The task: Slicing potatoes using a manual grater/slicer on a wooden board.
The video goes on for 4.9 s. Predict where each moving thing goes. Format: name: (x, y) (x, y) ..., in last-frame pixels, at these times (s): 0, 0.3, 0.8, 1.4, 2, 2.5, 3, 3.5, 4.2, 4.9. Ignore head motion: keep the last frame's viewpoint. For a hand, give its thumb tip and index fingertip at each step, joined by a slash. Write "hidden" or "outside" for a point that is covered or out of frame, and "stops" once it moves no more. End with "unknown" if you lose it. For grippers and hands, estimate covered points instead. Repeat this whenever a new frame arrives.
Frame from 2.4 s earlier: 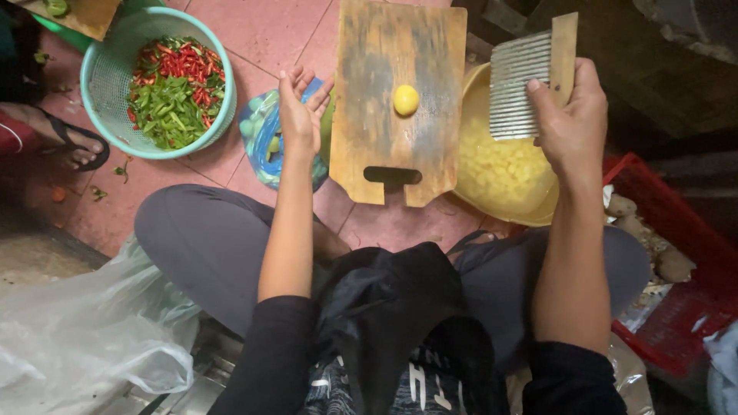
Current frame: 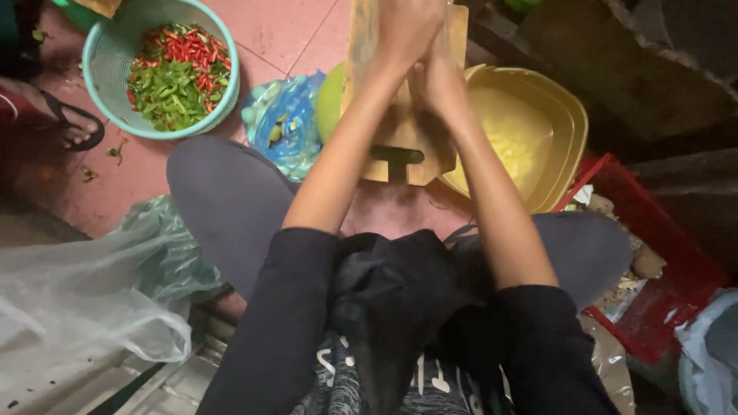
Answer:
crinkle cutter with wooden handle: hidden (441, 50) (440, 46) (384, 42) (453, 42) (418, 62) (422, 62) (391, 57) (634, 63) (676, 56)
small peeled potato: hidden (404, 97) (402, 88) (398, 89) (394, 91) (394, 97) (395, 93) (387, 101) (425, 83) (432, 73)
right hand: (420, 63)/(432, 29) (442, 48)/(454, 36) (446, 44)/(460, 31) (398, 62)/(405, 49) (451, 45)/(464, 32) (425, 79)/(437, 66) (427, 71)/(441, 59) (402, 81)/(411, 68) (635, 73)/(650, 59) (683, 59)/(705, 41)

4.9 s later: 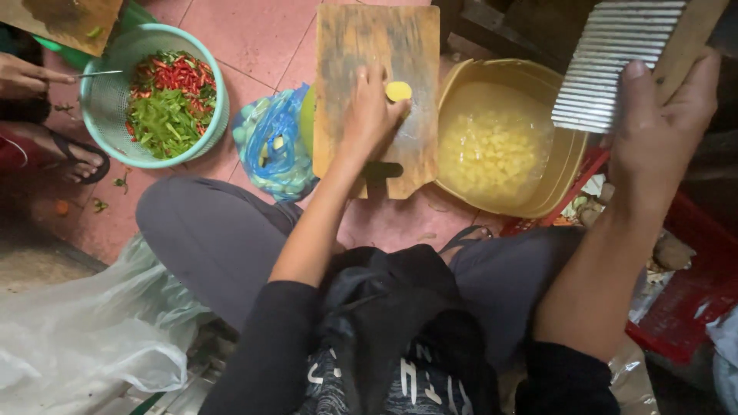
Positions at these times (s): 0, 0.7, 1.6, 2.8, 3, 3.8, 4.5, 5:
crinkle cutter with wooden handle: (628, 63) (646, 71) (374, 75) (412, 77) (379, 75) (445, 88) (621, 116) (585, 106)
small peeled potato: (398, 91) hidden (368, 119) (377, 113) (372, 113) (432, 122) hidden hidden
left hand: (404, 103)/(389, 73) (410, 92)/(411, 66) (363, 119)/(363, 111) (375, 124)/(372, 101) (373, 121)/(371, 106) (432, 133)/(435, 108) (283, 151)/(283, 151) (295, 185)/(286, 182)
right hand: (635, 67)/(657, 46) (647, 90)/(665, 72) (380, 88)/(394, 78) (419, 81)/(435, 71) (389, 90)/(401, 73) (447, 99)/(463, 83) (648, 125)/(643, 121) (587, 109)/(603, 103)

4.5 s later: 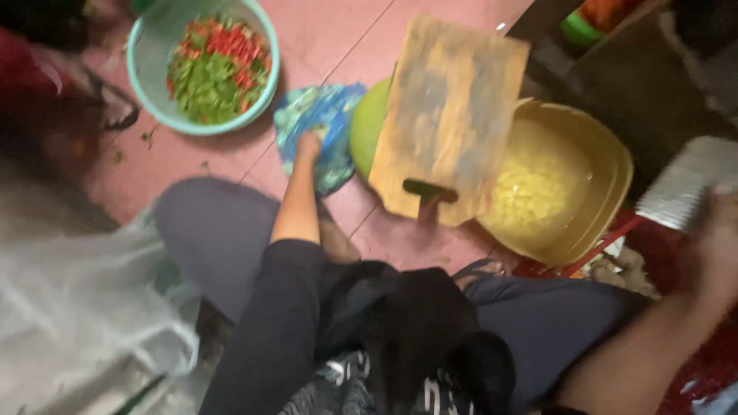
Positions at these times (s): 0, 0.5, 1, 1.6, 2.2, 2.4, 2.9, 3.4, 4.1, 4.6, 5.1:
crinkle cutter with wooden handle: (692, 182) (668, 167) (663, 163) (658, 164) (677, 152) (688, 165) (646, 157) (470, 71) (438, 71) (470, 77) (436, 70)
small peeled potato: hidden hidden hidden hidden hidden hidden (441, 97) (446, 106) (438, 108) (432, 110) hidden
left hand: (320, 134)/(319, 133) (322, 170)/(312, 165) (324, 171)/(313, 165) (325, 161)/(319, 163) (468, 83)/(462, 53) (476, 97)/(471, 52) (444, 111)/(444, 81) (448, 116)/(446, 102) (439, 117)/(440, 104) (433, 120)/(435, 94) (429, 114)/(428, 105)
right hand: (719, 197)/(714, 192) (670, 170)/(687, 168) (668, 166)/(685, 166) (661, 167)/(678, 164) (681, 160)/(702, 154) (692, 171)/(717, 166) (644, 160)/(665, 151) (473, 86)/(490, 73) (444, 95)/(455, 82) (474, 87)/(492, 73) (444, 92)/(455, 77)

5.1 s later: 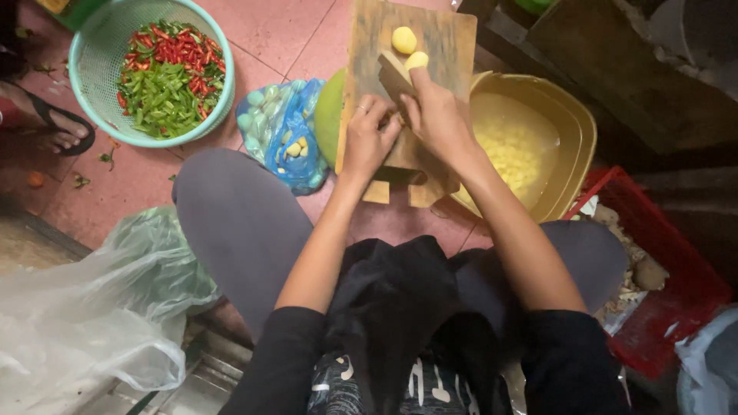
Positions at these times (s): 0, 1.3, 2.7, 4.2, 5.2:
crinkle cutter with wooden handle: (395, 76) (400, 83) (640, 98) (481, 95) (425, 91)
small peeled potato: hidden (396, 126) (431, 89) (419, 114) (411, 119)
left hand: (395, 120)/(393, 110) (397, 132)/(399, 116) (445, 108)/(451, 86) (418, 123)/(411, 104) (416, 126)/(414, 108)
right hand: (406, 97)/(415, 81) (408, 105)/(420, 90) (644, 110)/(664, 100) (484, 99)/(499, 87) (433, 114)/(446, 98)

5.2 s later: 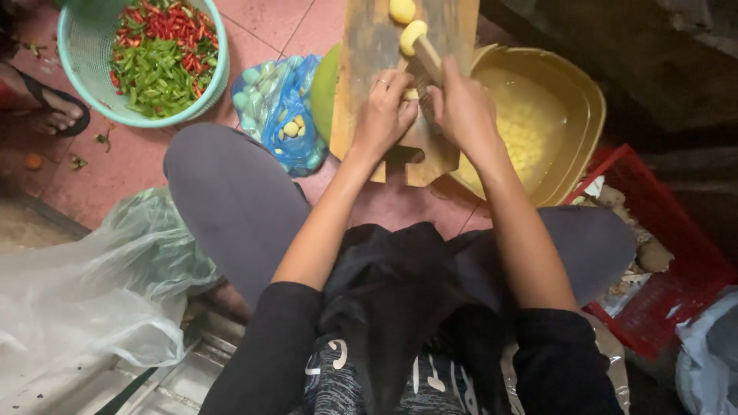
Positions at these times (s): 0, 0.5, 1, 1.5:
crinkle cutter with wooden handle: (426, 65) (666, 113) (502, 79) (410, 49)
oval peeled potato: (413, 37) (410, 62) (408, 87) (398, 85)
left hand: (416, 102)/(414, 83) (488, 62)/(491, 27) (406, 86)/(401, 67) (397, 85)/(395, 80)
right hand: (434, 89)/(447, 72) (662, 124)/(685, 115) (510, 83)/(529, 71) (416, 62)/(432, 47)

